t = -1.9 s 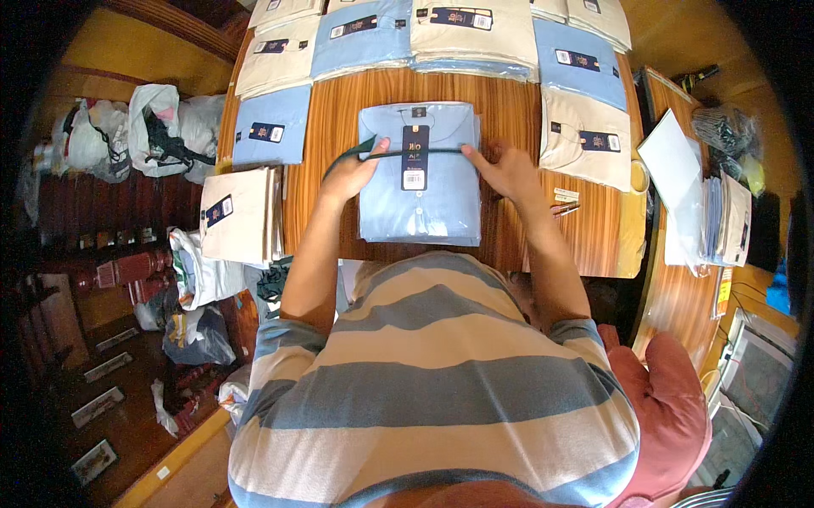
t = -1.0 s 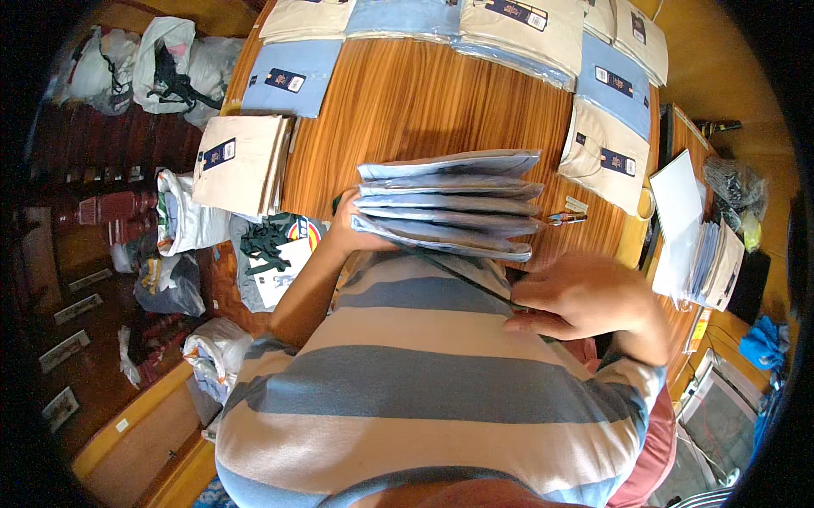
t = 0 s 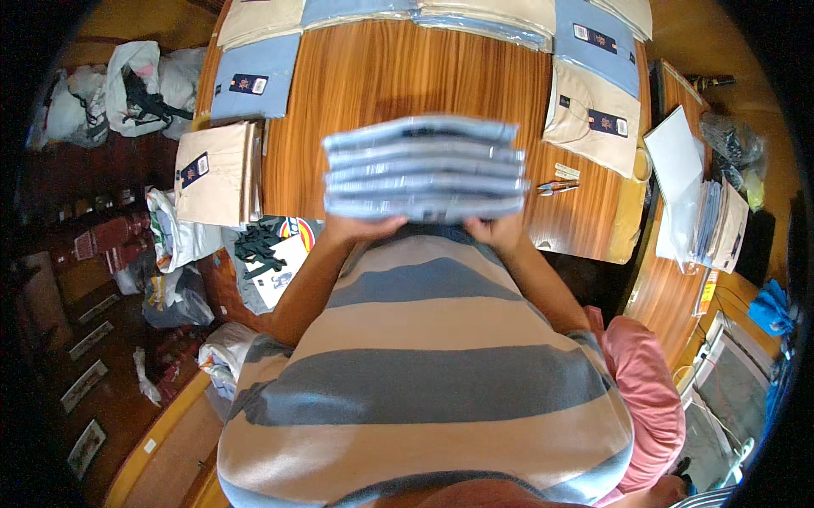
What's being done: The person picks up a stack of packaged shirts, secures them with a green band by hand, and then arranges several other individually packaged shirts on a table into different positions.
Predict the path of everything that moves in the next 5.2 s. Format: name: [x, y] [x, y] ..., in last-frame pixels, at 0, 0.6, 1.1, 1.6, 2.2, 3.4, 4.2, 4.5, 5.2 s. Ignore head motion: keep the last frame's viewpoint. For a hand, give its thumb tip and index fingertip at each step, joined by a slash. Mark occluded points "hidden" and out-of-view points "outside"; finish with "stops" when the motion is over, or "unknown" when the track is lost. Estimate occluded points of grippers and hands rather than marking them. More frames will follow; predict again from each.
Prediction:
stack of packaged light blue shirts: [425, 174] [425, 158] [425, 154] [425, 154] [425, 154] [425, 154] [420, 149] [432, 132] [397, 151]
dark green fabric band: hidden hidden [344, 178] [334, 163] [439, 134] [460, 145] [480, 165] [480, 148] [415, 142]
left hand: [400, 218]/[388, 176] [380, 132]/[377, 143] [319, 200]/[325, 209] [306, 169]/[307, 186] [455, 142]/[459, 145] [456, 142]/[472, 132] [476, 153]/[457, 155] [464, 137]/[472, 136] [401, 133]/[399, 136]
right hand: [460, 219]/[478, 175] [477, 137]/[486, 161] [510, 178]/[508, 177] [531, 134]/[541, 146] [460, 131]/[475, 134] [469, 159]/[469, 153] [450, 189]/[467, 160] [442, 197]/[475, 154] [436, 245]/[429, 201]

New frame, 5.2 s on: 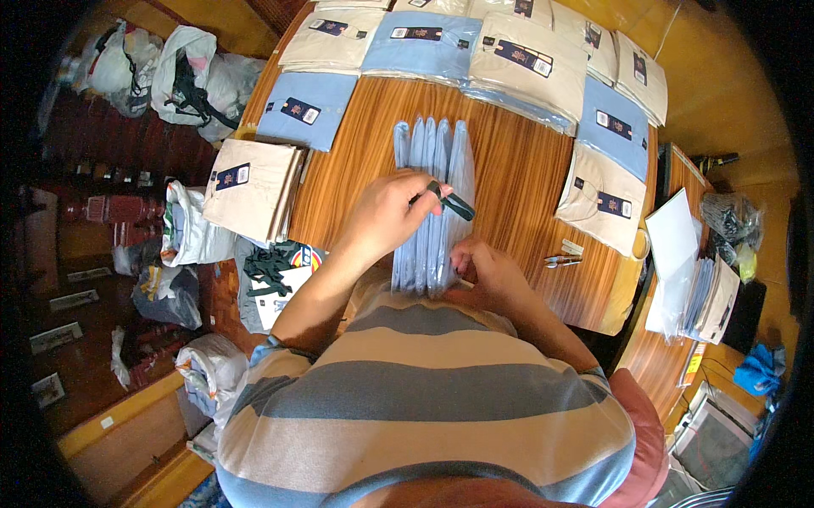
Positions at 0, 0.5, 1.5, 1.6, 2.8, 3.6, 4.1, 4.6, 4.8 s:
stack of packaged light blue shirts: [431, 207] [438, 209] [453, 207] [455, 206] [445, 218] stops
dark green fabric band: [450, 202] [453, 200] [452, 208] [454, 208] [449, 214] [460, 199] [451, 218] stops
left hand: [441, 192]/[437, 195] [447, 191]/[445, 201] [355, 192]/[362, 187] [356, 201]/[361, 199] [409, 200]/[416, 192] [452, 206]/[459, 207] [437, 199]/[443, 210] [456, 236]/[454, 231] [449, 233]/[445, 229]
right hand: [448, 297]/[450, 257] [440, 116]/[415, 130] [541, 238]/[555, 246] [547, 233]/[557, 244] [445, 224]/[450, 214] [470, 208]/[485, 210] [480, 251]/[495, 255] [459, 227]/[475, 224] [458, 235]/[475, 229]

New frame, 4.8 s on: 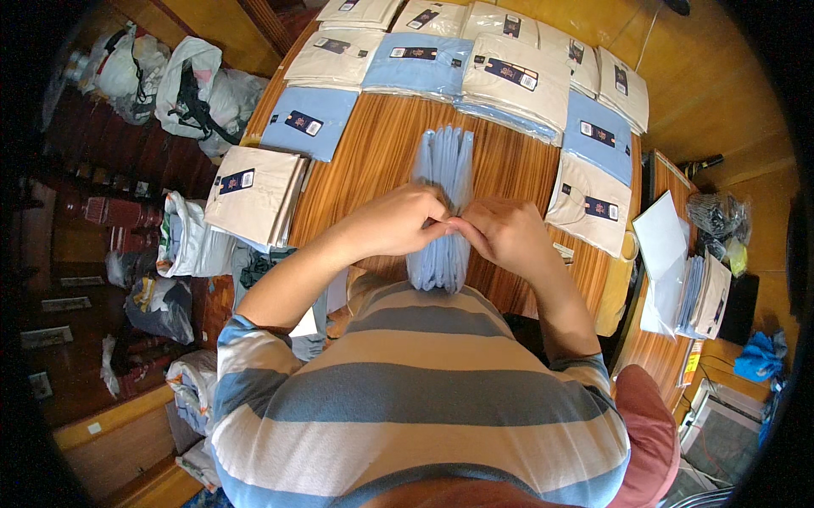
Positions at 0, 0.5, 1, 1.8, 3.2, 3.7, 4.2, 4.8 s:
dark green fabric band: [445, 216] [450, 196] [452, 213] [459, 197] [456, 187] [457, 185] [461, 188] [462, 194]
red-handled thread snips: [554, 261] [554, 261] [554, 261] [554, 261] [547, 262] [522, 242] [478, 208] [478, 208]
left hand: [446, 230]/[442, 227] [445, 223]/[460, 216] [450, 220]/[456, 194] [459, 181]/[454, 189] [455, 201]/[441, 194] [459, 210]/[451, 205] [458, 223]/[464, 212] [464, 228]/[471, 217]
right hand: [454, 228]/[470, 224] [467, 205]/[458, 208] [466, 213]/[467, 210] [457, 218]/[470, 223] [546, 268]/[555, 251] [553, 244]/[549, 243] [482, 198]/[478, 220] [475, 196]/[467, 213]

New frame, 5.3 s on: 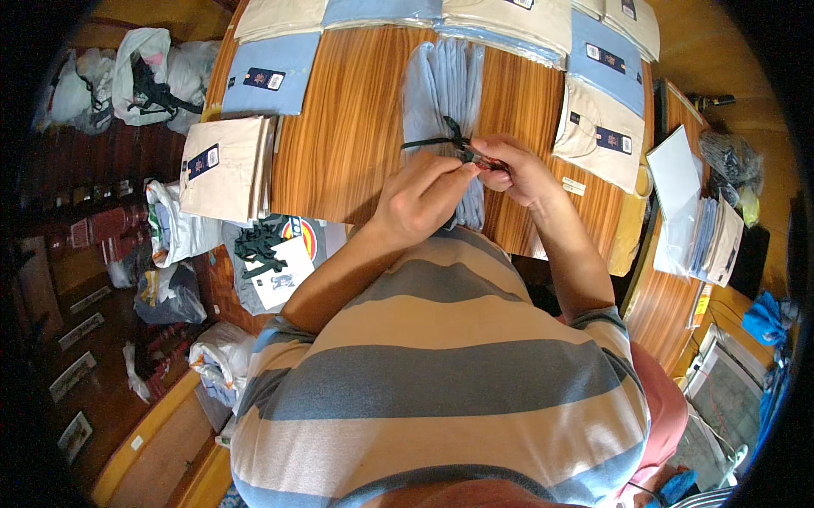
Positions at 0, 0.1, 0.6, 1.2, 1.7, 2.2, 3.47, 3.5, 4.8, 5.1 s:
stack of packaged light blue shirts: [443, 136] [443, 136] [443, 136] [443, 136] [376, 139] [345, 139] [384, 140] [384, 138] [380, 147] [385, 168]
dark green fabric band: [455, 140] [455, 141] [454, 143] [458, 144] [371, 141] [345, 137] [395, 162] stops
red-handled thread snips: [481, 159] [482, 161] [474, 161] [507, 150] [517, 153] hidden [536, 182] stops
left hand: [463, 177]/[468, 167] [461, 175]/[464, 165] [463, 171]/[463, 163] [371, 222]/[368, 188] [391, 227]/[351, 187] [298, 189]/[303, 171] [397, 177]/[384, 140] [397, 178]/[384, 140] [399, 175]/[385, 136] [358, 187]/[322, 157]
right hand: [476, 139]/[480, 165] [478, 141]/[479, 167] [473, 145]/[474, 168] [526, 137]/[491, 151] [509, 159]/[522, 153] [400, 73]/[413, 65] [410, 158]/[412, 120] [410, 158]/[412, 120] [411, 157]/[413, 118] [462, 141]/[477, 117]

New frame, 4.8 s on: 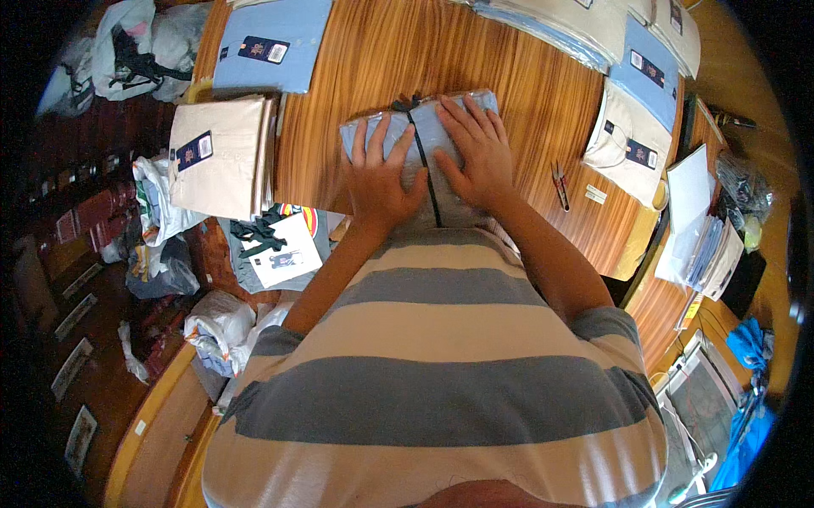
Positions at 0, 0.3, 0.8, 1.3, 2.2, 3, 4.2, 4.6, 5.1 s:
stack of packaged light blue shirts: [424, 163] [426, 166] [424, 171] [425, 167] [426, 168] [442, 170] [417, 149] [431, 160] [432, 158]
dark green fabric band: [425, 161] [423, 160] [425, 167] [425, 163] [426, 164] [436, 168] [413, 136] [429, 150] [430, 152]
left hand: [422, 168]/[410, 125] [375, 178]/[336, 144] [400, 189]/[390, 142] [427, 203]/[409, 152] [425, 195]/[394, 144] [347, 174]/[371, 156] [367, 169]/[351, 157] [383, 168]/[369, 163] [378, 161]/[370, 160]
right hand: [438, 151]/[444, 108] [496, 140]/[512, 113] [471, 155]/[481, 113] [444, 178]/[448, 129] [447, 172]/[452, 125] [547, 158]/[511, 143] [470, 127]/[476, 122] [478, 149]/[491, 156] [485, 147]/[493, 157]

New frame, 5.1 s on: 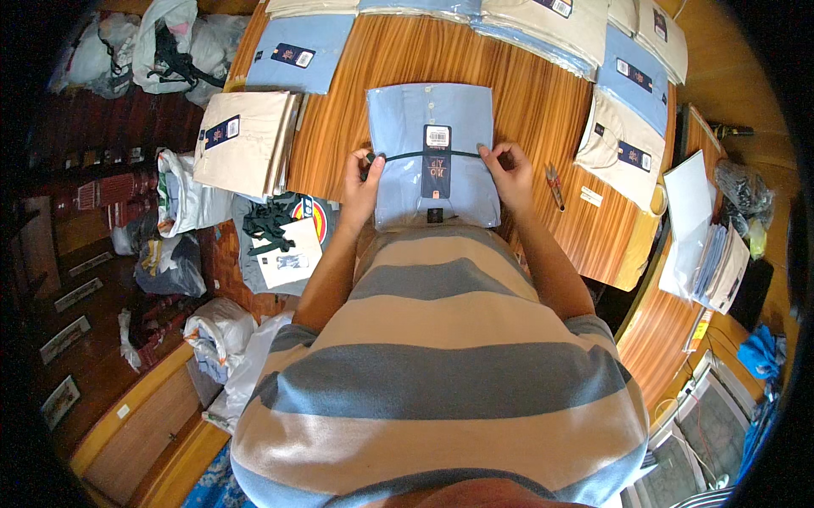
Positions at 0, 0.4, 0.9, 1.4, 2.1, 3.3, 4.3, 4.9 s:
stack of packaged light blue shirts: [432, 157] [433, 154] [451, 136] [455, 138] [449, 144] [455, 142] [421, 176] [344, 262]
dark green fabric band: [431, 152] [432, 150] [452, 120] [455, 134] [440, 137] [453, 138] [441, 179] [343, 259]
left hand: [384, 158]/[377, 159] [389, 153]/[389, 163] [392, 131]/[403, 103] [411, 158]/[379, 125] [392, 153]/[384, 133] [450, 154]/[447, 117] [321, 171]/[352, 150] [303, 265]/[313, 255]
right hand: [482, 151]/[490, 161] [480, 148]/[485, 159] [509, 180]/[501, 159] [516, 156]/[524, 123] [524, 149]/[520, 134] [469, 142]/[475, 107] [535, 220]/[511, 186] [369, 270]/[385, 248]

